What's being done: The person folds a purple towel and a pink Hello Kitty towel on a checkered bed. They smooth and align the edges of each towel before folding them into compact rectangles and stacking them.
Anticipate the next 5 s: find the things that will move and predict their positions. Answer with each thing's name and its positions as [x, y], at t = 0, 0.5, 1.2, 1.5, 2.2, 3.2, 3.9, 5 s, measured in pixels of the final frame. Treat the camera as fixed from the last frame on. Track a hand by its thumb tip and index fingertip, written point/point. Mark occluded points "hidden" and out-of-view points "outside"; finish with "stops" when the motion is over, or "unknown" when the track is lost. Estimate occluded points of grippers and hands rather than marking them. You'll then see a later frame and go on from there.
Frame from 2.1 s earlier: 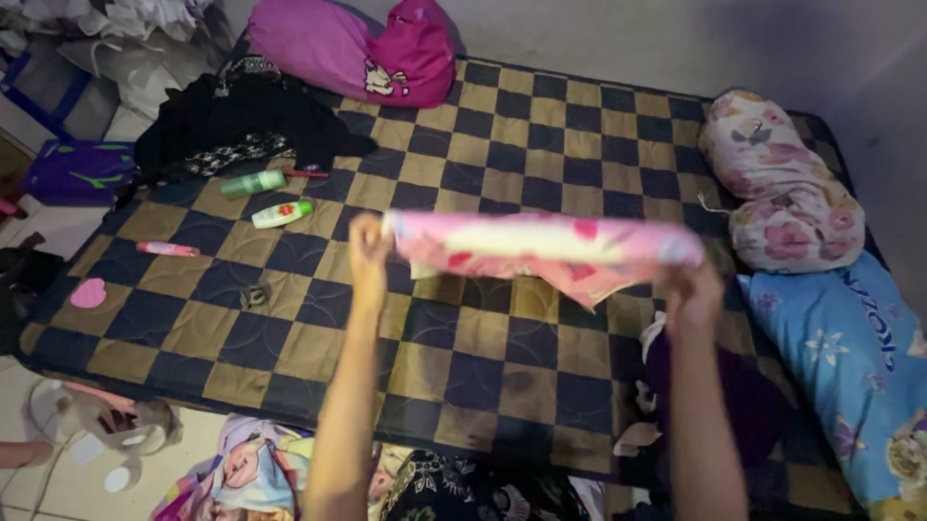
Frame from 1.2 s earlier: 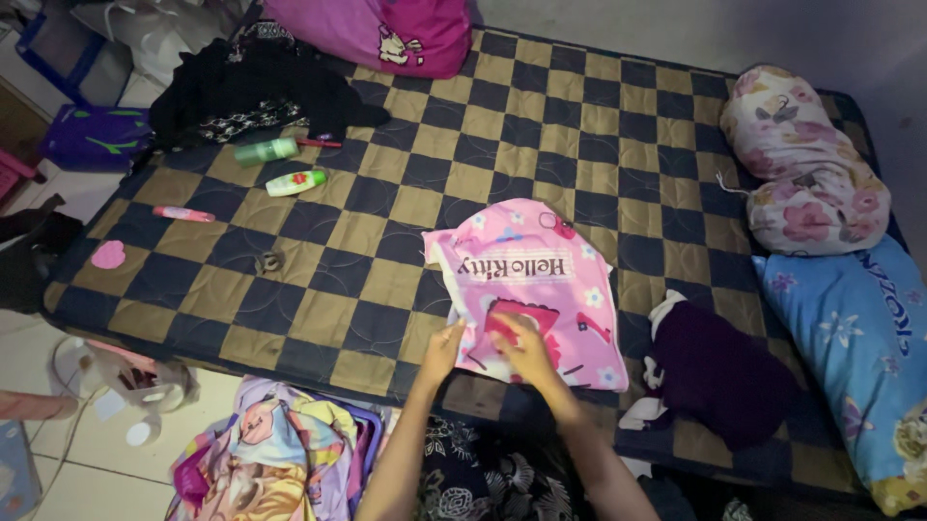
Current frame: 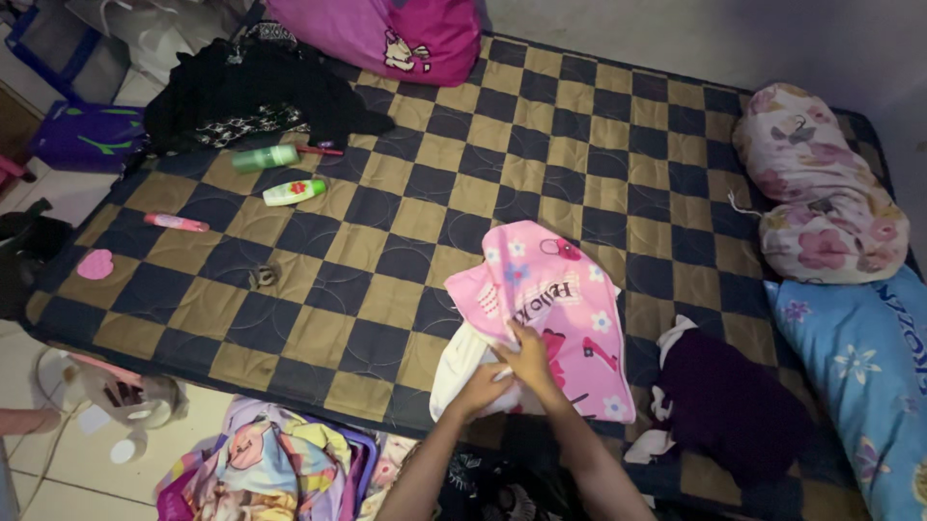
pink Hello Kitty towel: [539, 316] [541, 330] [522, 345] [528, 349] [504, 345] [512, 350] [520, 379] [547, 313]
left hand: [511, 378]/[520, 368] [479, 329]/[478, 318] [480, 326]/[477, 311] [467, 333]/[467, 320] [467, 297]/[475, 283] [477, 306]/[483, 299] [482, 340]/[477, 333] [371, 294]/[364, 300]
right hand: [498, 344]/[511, 321] [502, 408]/[506, 402] [551, 335]/[548, 338] [582, 325]/[592, 333] [513, 317]/[510, 307] [500, 315]/[496, 303] [524, 306]/[525, 298] [739, 241]/[743, 240]

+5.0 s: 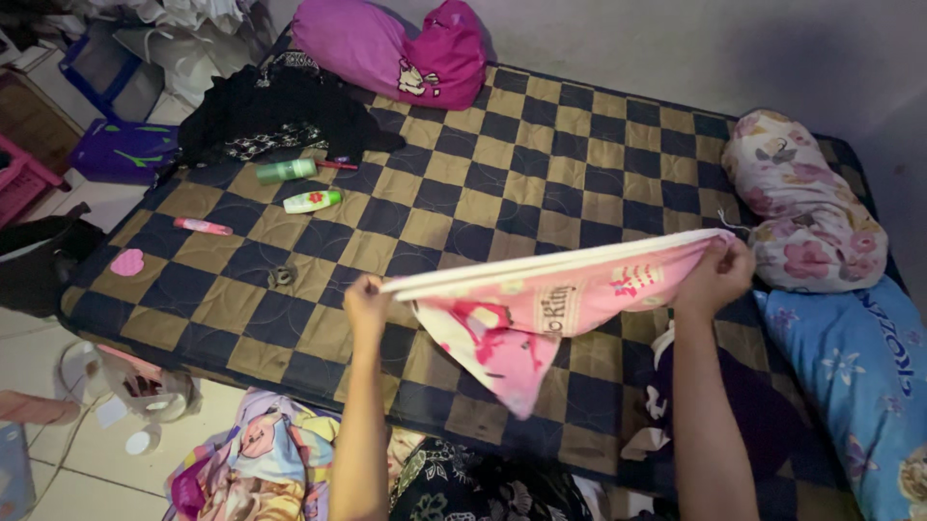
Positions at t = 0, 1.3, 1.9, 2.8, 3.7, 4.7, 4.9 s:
pink Hello Kitty towel: [547, 304] [510, 334] [510, 333] [563, 197] [512, 286] stops
left hand: [389, 285]/[383, 291] [402, 338]/[402, 332] [404, 336]/[405, 330] [395, 191]/[392, 195] [426, 337]/[406, 341] [480, 348]/[467, 340] [480, 352]/[469, 343]
right hand: [720, 240]/[724, 240] [651, 364]/[652, 357] [638, 361]/[648, 355] [781, 262]/[766, 254] [565, 364]/[569, 360] [532, 363]/[534, 357] [527, 361]/[526, 361]

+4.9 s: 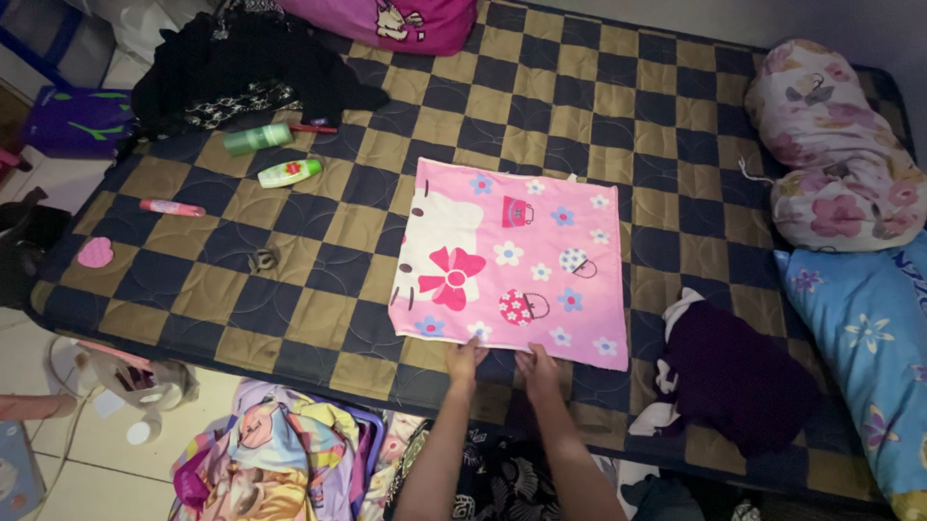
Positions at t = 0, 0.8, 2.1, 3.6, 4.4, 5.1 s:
left hand: [480, 331]/[468, 321] [492, 339]/[488, 335] [380, 320]/[381, 313] [453, 326]/[436, 309] [490, 335]/[478, 305] [423, 325]/[400, 300]
right hand: [531, 338]/[529, 337] [573, 345]/[578, 339] [553, 340]/[560, 334] [548, 337]/[558, 327] [503, 338]/[517, 311] [559, 342]/[582, 312]

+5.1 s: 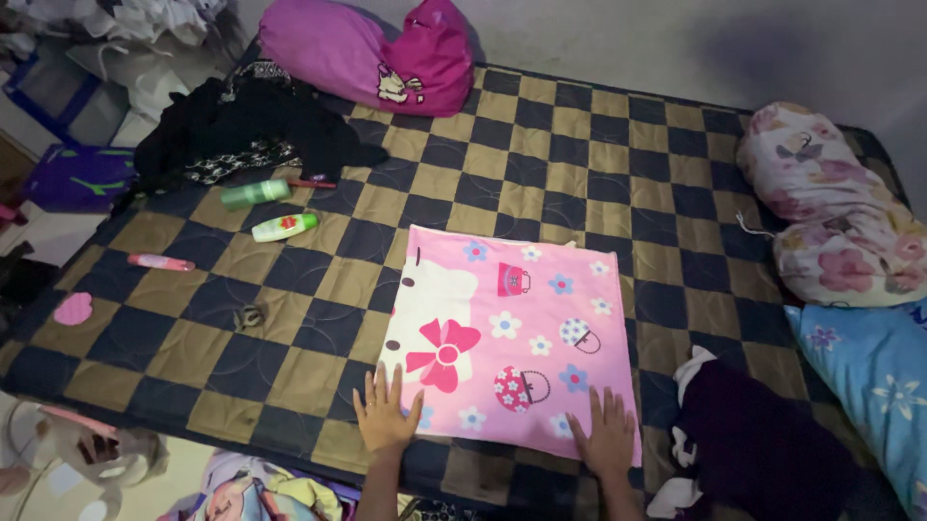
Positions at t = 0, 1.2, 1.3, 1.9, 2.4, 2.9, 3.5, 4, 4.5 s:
left hand: [420, 393]/[396, 364] [499, 375]/[495, 345] [496, 375]/[491, 344] [429, 359]/[413, 329] [454, 390]/[417, 366] [504, 385]/[498, 360] [506, 332]/[503, 305] [501, 310]/[482, 280] [457, 314]/[429, 287]
right hand: [568, 415]/[593, 382] [502, 376]/[503, 351] [507, 380]/[510, 350] [578, 374]/[588, 348] [527, 407]/[563, 385] [504, 401]/[509, 372] [506, 331]/[509, 305] [546, 312]/[550, 290] [575, 334]/[594, 311]

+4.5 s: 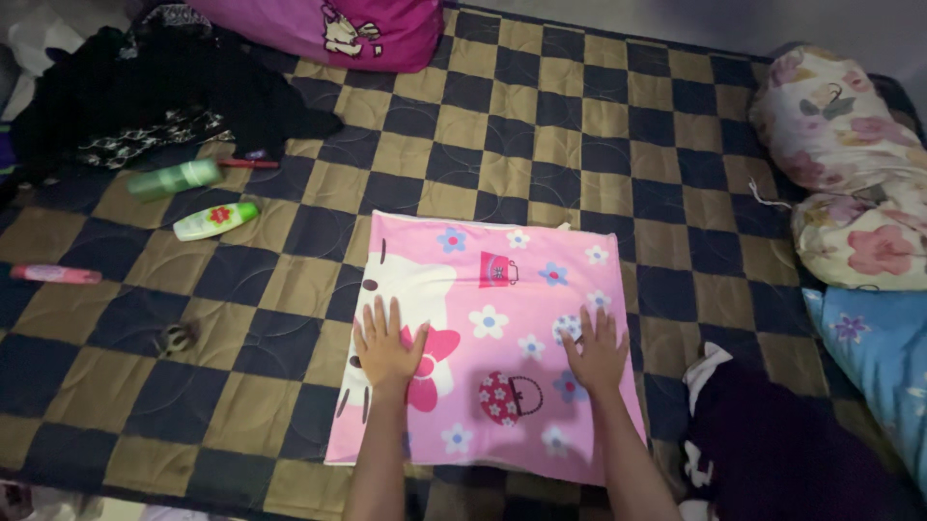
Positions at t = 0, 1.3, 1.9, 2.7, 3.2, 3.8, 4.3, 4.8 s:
left hand: [426, 327]/[391, 297] [491, 315]/[488, 283] [490, 287]/[491, 260] [483, 239]/[471, 219] [505, 273]/[505, 249] [482, 243]/[469, 213] [433, 246]/[407, 223] [494, 263]/[480, 233]
right hand: [564, 337]/[585, 309] [495, 318]/[498, 289] [519, 305]/[518, 278] [528, 260]/[534, 237] [517, 273]/[511, 249] [534, 252]/[542, 222] [565, 256]/[589, 237] [505, 258]/[508, 229]

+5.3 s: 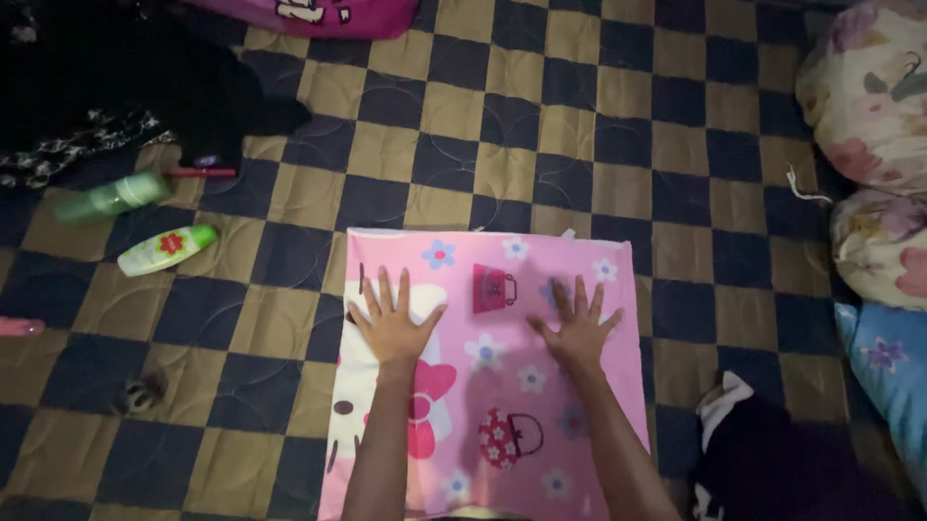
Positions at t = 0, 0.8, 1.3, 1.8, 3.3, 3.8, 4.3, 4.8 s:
pink Hello Kitty towel: [487, 368] [487, 368] [487, 368] [493, 373] [491, 372] [509, 373] [527, 377] [535, 371]
left hand: [446, 309]/[404, 268] [409, 415]/[364, 377] [376, 486]/[333, 456] [328, 506]/[311, 499] [346, 320]/[347, 325] [349, 268]/[350, 269] [482, 253]/[480, 251] [600, 274]/[598, 270]
right hand: [528, 321]/[556, 279] [546, 413]/[578, 374] [556, 478]/[586, 442] [427, 501]/[412, 470] outside/[334, 504] [416, 493]/[410, 482] [576, 501]/[572, 488] outside/[639, 512]

